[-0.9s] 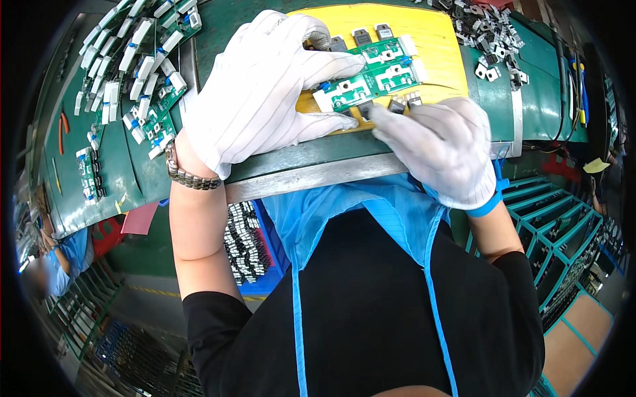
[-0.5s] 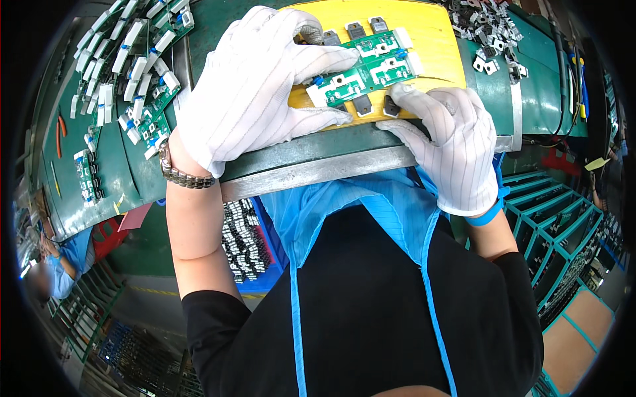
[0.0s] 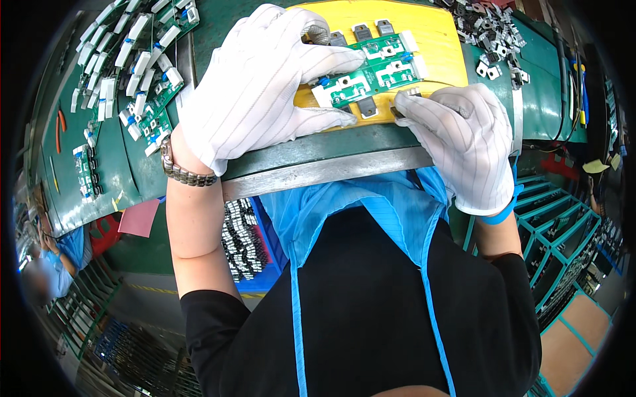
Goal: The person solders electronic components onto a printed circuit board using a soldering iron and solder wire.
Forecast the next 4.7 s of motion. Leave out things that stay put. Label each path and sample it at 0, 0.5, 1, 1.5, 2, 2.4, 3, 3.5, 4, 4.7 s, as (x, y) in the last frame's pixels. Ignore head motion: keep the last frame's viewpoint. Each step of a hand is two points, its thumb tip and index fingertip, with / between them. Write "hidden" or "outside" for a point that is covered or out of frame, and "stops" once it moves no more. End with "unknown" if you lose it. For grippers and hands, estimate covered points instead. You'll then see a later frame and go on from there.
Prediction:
black transistor with metal tab: (399, 108) (392, 103) stops
black transistor with metal tab: (414, 94) hidden hidden hidden hidden (416, 102) (432, 105) (434, 102) (422, 98) hidden
right hand: (411, 124)/(403, 98) (409, 119)/(395, 94) (410, 113)/(399, 89) (386, 121)/(407, 92) (387, 111)/(403, 98) (393, 116)/(418, 96) (424, 112)/(443, 105) (429, 113)/(436, 96) (434, 112)/(429, 90) (431, 119)/(413, 89)

